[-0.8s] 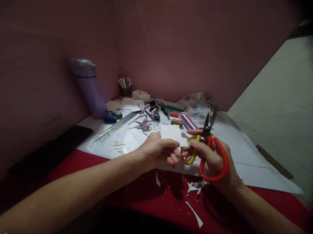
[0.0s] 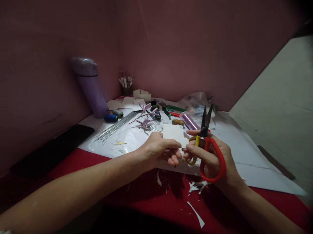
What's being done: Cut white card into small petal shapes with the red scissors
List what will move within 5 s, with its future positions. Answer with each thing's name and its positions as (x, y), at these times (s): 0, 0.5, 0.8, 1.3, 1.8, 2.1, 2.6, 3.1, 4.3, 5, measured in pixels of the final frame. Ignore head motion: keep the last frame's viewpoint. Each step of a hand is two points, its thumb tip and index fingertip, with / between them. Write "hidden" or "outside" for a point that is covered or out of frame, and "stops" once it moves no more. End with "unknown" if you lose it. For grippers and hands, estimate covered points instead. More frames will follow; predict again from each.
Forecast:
large red and yellow handled scissors: (205, 140) (206, 140) (208, 140) (206, 141) (205, 140) (207, 140) (207, 140) (209, 139) (211, 139) (195, 150)
white card: (174, 135) (175, 133) (175, 133) (175, 133) (175, 133) (177, 131) (177, 130) (178, 129) (181, 123) (167, 110)
left hand: (183, 145)/(181, 154) (187, 145)/(187, 150) (184, 146)/(184, 151) (184, 146)/(182, 153) (184, 146)/(183, 153) (182, 135)/(183, 148) (186, 144)/(186, 150) (188, 142)/(189, 148) (185, 136)/(182, 143) (172, 121)/(169, 128)
right hand: (188, 143)/(190, 133) (189, 142)/(190, 131) (191, 140)/(190, 127) (188, 144)/(191, 132) (188, 144)/(190, 132) (189, 142)/(193, 131) (189, 141)/(192, 131) (190, 140)/(195, 130) (190, 138)/(197, 130) (198, 144)/(179, 145)

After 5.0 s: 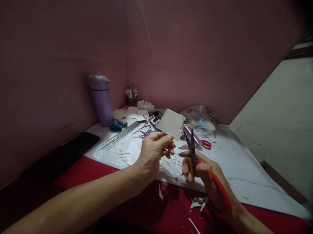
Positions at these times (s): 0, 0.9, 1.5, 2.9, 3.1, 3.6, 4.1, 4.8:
white card: (171, 124) (174, 128) (174, 129) (174, 128) (174, 128) (175, 127) stops
left hand: (175, 135)/(172, 141) (179, 140)/(178, 144) stops
right hand: (199, 159)/(182, 158) (190, 168)/(186, 176) (189, 167)/(176, 160) (185, 167)/(180, 167) (185, 167)/(179, 165) (202, 172)/(182, 172) (197, 171)/(189, 175) (191, 170)/(182, 170)

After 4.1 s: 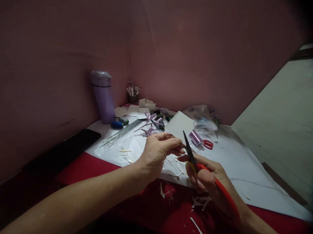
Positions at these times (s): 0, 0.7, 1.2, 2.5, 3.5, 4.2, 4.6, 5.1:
white card: (180, 126) (180, 126) (181, 126) (181, 124) (181, 125) (182, 125) (176, 122) (178, 123)
left hand: (183, 140)/(181, 144) (183, 139)/(181, 143) (184, 140)/(181, 144) (182, 139)/(181, 142) (183, 141)/(180, 145) (182, 141)/(178, 144) (177, 135)/(174, 138) (179, 138)/(175, 141)
right hand: (201, 170)/(192, 174) (195, 169)/(184, 169) (192, 170)/(193, 178) (200, 169)/(183, 164) (198, 167)/(191, 174) (205, 170)/(180, 164) (207, 169)/(182, 165) (203, 167)/(182, 163)

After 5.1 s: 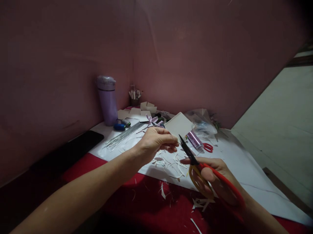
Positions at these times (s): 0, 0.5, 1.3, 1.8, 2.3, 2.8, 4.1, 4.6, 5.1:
large red and yellow handled scissors: (198, 166) (197, 165) (197, 165) (197, 165) (194, 166) (196, 166) (197, 168) (196, 166) (209, 153)
white card: (179, 125) (180, 125) (180, 125) (181, 125) (180, 126) (183, 130) (181, 132) (182, 133) (177, 125)
left hand: (180, 140)/(176, 143) (179, 141)/(175, 143) (179, 140)/(175, 143) (179, 140)/(175, 143) (178, 141)/(173, 143) (180, 144)/(175, 146) (177, 145)/(172, 145) (178, 148)/(175, 148) (177, 140)/(173, 141)
right hand: (203, 168)/(183, 165) (197, 170)/(196, 179) (197, 169)/(185, 170) (196, 169)/(188, 174) (192, 173)/(182, 169) (192, 170)/(179, 164) (200, 175)/(184, 170) (187, 173)/(181, 167) (199, 154)/(197, 150)

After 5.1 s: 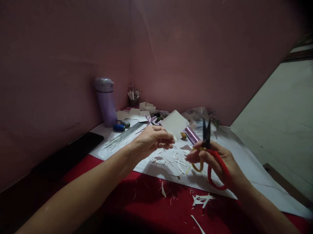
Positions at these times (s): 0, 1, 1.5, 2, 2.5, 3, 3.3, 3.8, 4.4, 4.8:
large red and yellow handled scissors: (207, 150) (211, 167) (212, 171) (205, 172) (206, 170) (204, 170) (203, 170) (207, 172) (205, 169) (204, 169)
white card: (175, 124) (182, 139) (184, 139) (184, 135) (185, 136) (185, 137) (184, 137) (185, 139) (188, 142) (187, 145)
left hand: (175, 139)/(171, 140) (177, 151)/(170, 149) (179, 151)/(173, 150) (180, 148)/(174, 149) (181, 149)/(175, 150) (181, 150)/(175, 151) (180, 151)/(175, 151) (180, 153)/(175, 153) (180, 155)/(178, 157) (181, 159)/(176, 157)
right hand: (197, 152)/(196, 148) (211, 165)/(199, 172) (208, 172)/(207, 185) (199, 179)/(195, 176) (199, 178)/(202, 185) (200, 177)/(196, 180) (199, 178)/(194, 178) (210, 188)/(199, 179) (200, 179)/(204, 182) (197, 178)/(198, 182)

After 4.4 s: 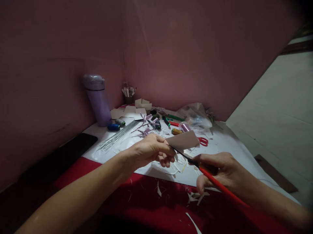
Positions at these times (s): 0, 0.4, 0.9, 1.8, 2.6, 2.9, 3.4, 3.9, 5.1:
large red and yellow handled scissors: (200, 168) (199, 168) (198, 147) (206, 152) (206, 152) (208, 150) (205, 153) stops
white card: (183, 141) (182, 144) (180, 166) stops
left hand: (175, 156)/(173, 157) (176, 160)/(171, 158) (180, 145)/(176, 147) (185, 148)/(182, 150) (185, 149)/(184, 152) (184, 147)/(181, 150) (184, 146)/(180, 149) (185, 147)/(180, 150) (182, 150)/(179, 152)
right hand: (195, 178)/(198, 182) (192, 178)/(193, 182) (184, 149)/(184, 145) (186, 151)/(192, 145) (186, 149)/(192, 145) (192, 146)/(193, 142) (188, 152)/(191, 144) (185, 152)/(190, 145) (187, 154)/(190, 146)

